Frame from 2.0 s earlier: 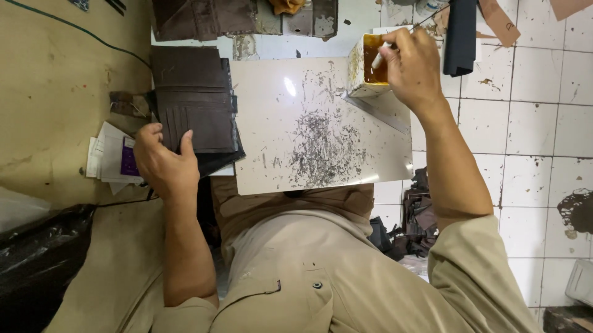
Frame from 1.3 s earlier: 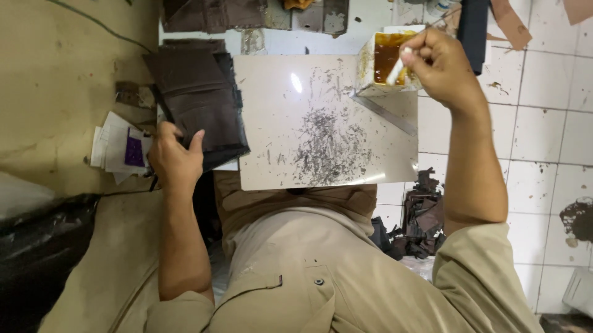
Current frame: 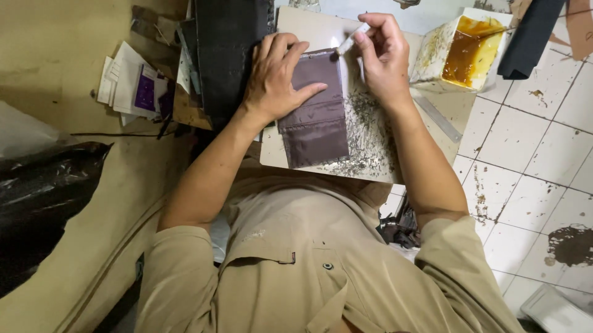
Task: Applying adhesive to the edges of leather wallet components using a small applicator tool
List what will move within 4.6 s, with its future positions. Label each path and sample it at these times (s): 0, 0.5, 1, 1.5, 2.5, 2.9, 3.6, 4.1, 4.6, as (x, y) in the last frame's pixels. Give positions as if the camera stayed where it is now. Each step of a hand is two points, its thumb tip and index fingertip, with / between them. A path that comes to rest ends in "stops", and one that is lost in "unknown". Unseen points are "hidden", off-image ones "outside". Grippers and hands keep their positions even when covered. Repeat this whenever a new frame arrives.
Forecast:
white glue applicator stick: (352, 40) (345, 38) (345, 65) (348, 93) (350, 115) (348, 126) (355, 151) (348, 154) (398, 148)
left hand: (326, 88)/(305, 45) (323, 86)/(312, 54) (313, 57)/(306, 57) (314, 54)/(304, 55) (318, 72)/(305, 73) (317, 71)/(306, 75) (320, 73)/(303, 84) (317, 71)/(304, 77) (317, 154)/(336, 151)
right hand: (358, 32)/(358, 23) (348, 30)/(350, 21) (350, 59)/(348, 52) (351, 88)/(351, 77) (355, 111)/(351, 102) (350, 127)/(348, 119) (366, 144)/(358, 139) (351, 156)/(346, 151) (402, 148)/(410, 140)

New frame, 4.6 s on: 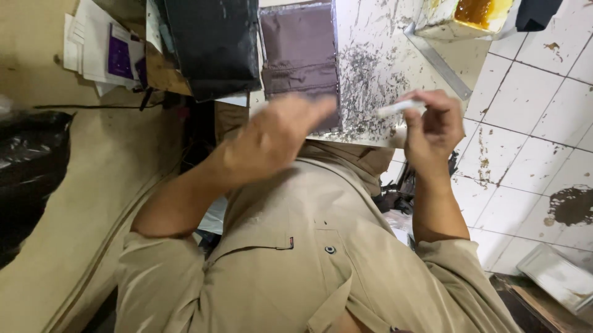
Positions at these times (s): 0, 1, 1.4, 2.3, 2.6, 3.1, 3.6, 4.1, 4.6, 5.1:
white glue applicator stick: (400, 107) (380, 45) (388, 46) (391, 46) (387, 50) (388, 47) (388, 52) outside outside outside
brown leather wallet panel: (299, 67) (302, 68) (308, 73) outside stops
black leather wallet panel: (215, 39) (215, 39) (215, 39) (215, 39) (215, 39) (223, 5) (206, 58) (199, 58) (256, 80) (309, 53)
left hand: (309, 118)/(330, 113) (310, 55)/outside (310, 38)/(312, 0) outside (214, 20)/outside (215, 24)/(162, 11) (184, 72)/(139, 51) (217, 94)/(154, 74) (239, 67)/(217, 42) (335, 5)/outside
right hand: (405, 107)/(414, 97) (392, 40)/(398, 27) (401, 40)/(411, 22) (402, 42)/(409, 28) (399, 44)/(409, 27) (403, 40)/(412, 27) (400, 47)/(410, 34) outside outside outside

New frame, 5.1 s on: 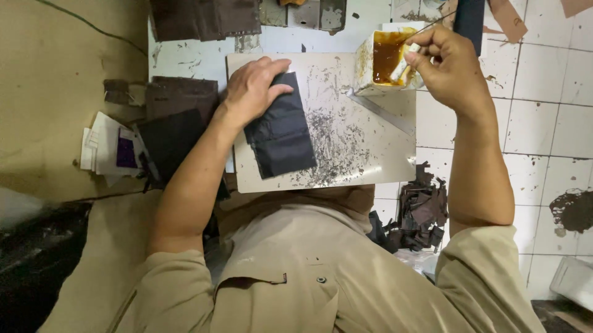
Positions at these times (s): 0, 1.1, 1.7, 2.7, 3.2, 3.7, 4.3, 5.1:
white glue applicator stick: (404, 63) (300, 69) (307, 105) (312, 138) (315, 160) (352, 130) (345, 123) (344, 124)
black leather wallet panel: (279, 126) (274, 124) (272, 125) hidden hidden (274, 128) (196, 11) (202, 31)
left hand: (291, 91)/(287, 64) (286, 88)/(276, 80) (284, 87)/(275, 81) unknown
right hand: (406, 56)/(406, 49) (302, 61)/(302, 54) (308, 97)/(307, 91) (316, 137)/(311, 128) (318, 161)/(315, 156) (361, 126)/(366, 116) (352, 119)/(355, 109) (354, 121)/(358, 111)

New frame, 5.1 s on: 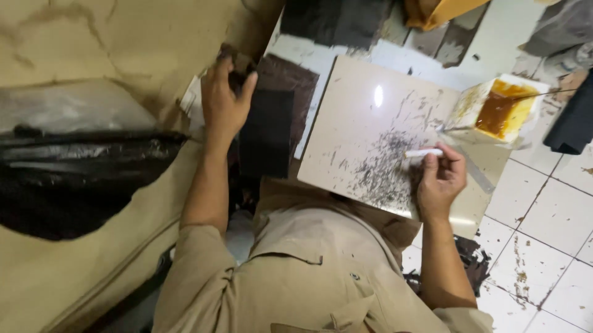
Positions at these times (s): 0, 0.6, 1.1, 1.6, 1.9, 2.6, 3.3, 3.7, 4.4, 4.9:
white glue applicator stick: (423, 154) (526, 116) (503, 108) (508, 123) (429, 107) (401, 95) (388, 134) (386, 141) (378, 165) (366, 189)
black leather wallet panel: (264, 133) (273, 131) (354, 143) (352, 138) stops
left hand: (255, 75)/(233, 60) (254, 110)/(240, 102) (328, 112)/(325, 78) (356, 98)/(342, 88) (361, 112)/(350, 93) stops
right hand: (435, 154)/(443, 146) (538, 116)/(548, 104) (509, 104)/(515, 95) (514, 116)/(515, 112) (438, 104)/(442, 93) (406, 89)/(410, 82) (394, 131)/(397, 123) (389, 140)/(391, 132) (380, 164)/(382, 158) (368, 193)/(364, 184)

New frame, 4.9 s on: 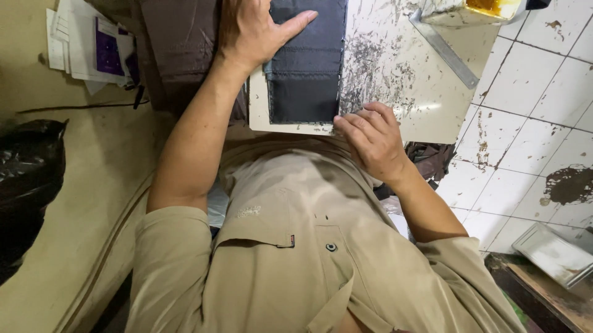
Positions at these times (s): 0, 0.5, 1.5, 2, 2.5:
white glue applicator stick: (340, 125) (406, 60) (400, 54) (400, 53) (438, 46)
black leather wallet panel: (307, 56) (306, 55) outside outside outside
right hand: (343, 129)/(337, 118) (422, 58)/(431, 45) (411, 51)/(420, 36) (412, 50)/(420, 37) (448, 44)/(462, 34)

